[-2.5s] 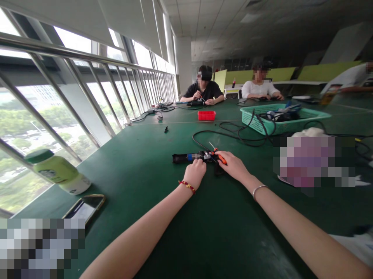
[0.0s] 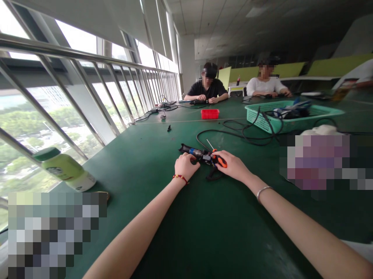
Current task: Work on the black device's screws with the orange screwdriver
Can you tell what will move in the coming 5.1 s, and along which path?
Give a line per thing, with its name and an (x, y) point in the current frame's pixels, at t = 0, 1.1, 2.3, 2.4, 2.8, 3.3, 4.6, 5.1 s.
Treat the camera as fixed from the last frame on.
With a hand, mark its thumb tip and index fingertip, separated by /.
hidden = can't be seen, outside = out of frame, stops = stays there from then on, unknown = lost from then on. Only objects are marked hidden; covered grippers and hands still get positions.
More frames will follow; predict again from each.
orange-handled screwdriver: (217, 156) (217, 156) (225, 149) (221, 151) (219, 158) (222, 158) (220, 159) (219, 157)
black flashlight-like device with strap: (200, 154) (200, 155) (199, 155) (199, 155) (192, 156) stops
left hand: (198, 163)/(196, 161) (201, 162)/(204, 160) (204, 163)/(205, 149) (205, 162)/(205, 150) (203, 160)/(197, 150) stops
right hand: (218, 164)/(212, 156) (216, 165)/(212, 156) (220, 160)/(220, 146) (217, 162)/(216, 149) (217, 159)/(219, 158) (221, 155)/(222, 157) (220, 156)/(222, 152) (218, 160)/(225, 151)

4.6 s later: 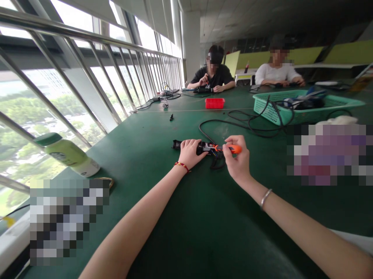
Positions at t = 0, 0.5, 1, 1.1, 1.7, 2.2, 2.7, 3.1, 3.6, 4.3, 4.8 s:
orange-handled screwdriver: (224, 149) (223, 147) (222, 131) (223, 129) (223, 131) (221, 132) stops
right hand: (224, 146)/(227, 142) (222, 150)/(230, 141) (221, 124)/(223, 130) (222, 127)/(221, 127) (222, 130)/(224, 121) (214, 129)/(220, 134) (212, 130)/(215, 129) stops

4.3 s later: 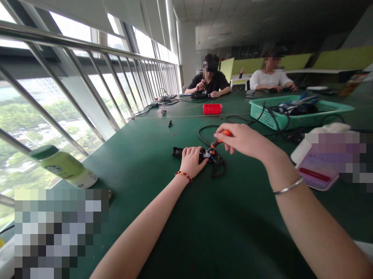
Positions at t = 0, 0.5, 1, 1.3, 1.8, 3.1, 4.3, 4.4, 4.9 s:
right hand: (216, 136)/(217, 140) (215, 137)/(216, 141) (219, 140)/(215, 132) (217, 134)/(218, 135) (220, 139)/(217, 138) (215, 135)/(231, 144) (221, 140)/(217, 136) (214, 142)/(220, 141) (214, 139)/(216, 140)

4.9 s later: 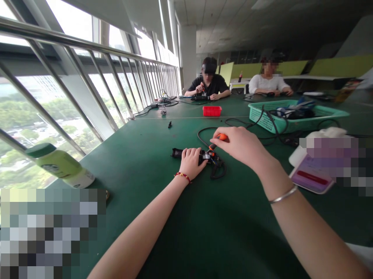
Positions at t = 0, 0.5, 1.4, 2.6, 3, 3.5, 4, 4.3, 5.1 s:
orange-handled screwdriver: (217, 142) (217, 143) (218, 141) (218, 143) (219, 143) (216, 144) (217, 145) (216, 149) (219, 143)
right hand: (214, 140)/(216, 141) (216, 140)/(215, 140) (215, 138)/(219, 146) (218, 144)/(221, 141) (217, 139)/(225, 143) (213, 138)/(220, 147) (212, 138)/(223, 149) (212, 148)/(213, 154) (215, 139)/(220, 146)

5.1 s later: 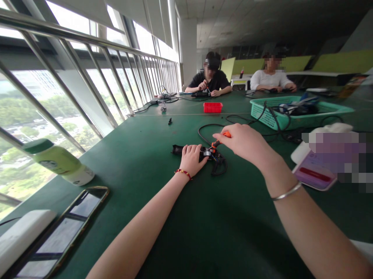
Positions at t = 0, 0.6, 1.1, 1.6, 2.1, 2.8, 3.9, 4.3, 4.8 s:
orange-handled screwdriver: (220, 139) (217, 141) (216, 140) (215, 143) (223, 148) (228, 141) (223, 149) (227, 151) (222, 170)
right hand: (216, 135)/(222, 142) (211, 138)/(216, 143) (211, 133)/(215, 142) (209, 137)/(210, 146) (220, 146)/(218, 151) (230, 144)/(231, 135) (222, 153)/(219, 141) (224, 150)/(223, 146) (222, 177)/(218, 171)

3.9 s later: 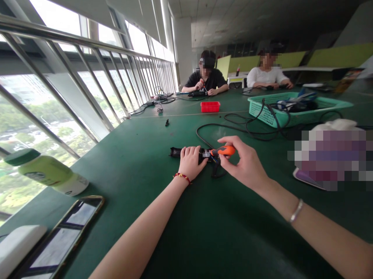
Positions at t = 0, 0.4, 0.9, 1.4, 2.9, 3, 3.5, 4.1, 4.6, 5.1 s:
orange-handled screwdriver: (223, 152) (228, 153) (222, 173) (226, 173) (238, 157) (238, 158) (237, 157) (236, 150) (233, 151) (230, 147)
right hand: (222, 156)/(218, 144) (224, 152)/(223, 148) (223, 181)/(218, 174) (225, 181)/(224, 178) (238, 157)/(245, 152) (236, 158)/(241, 156) (235, 158)/(246, 148) (243, 147)/(247, 137) (234, 147)/(234, 149) (230, 147)/(233, 145)

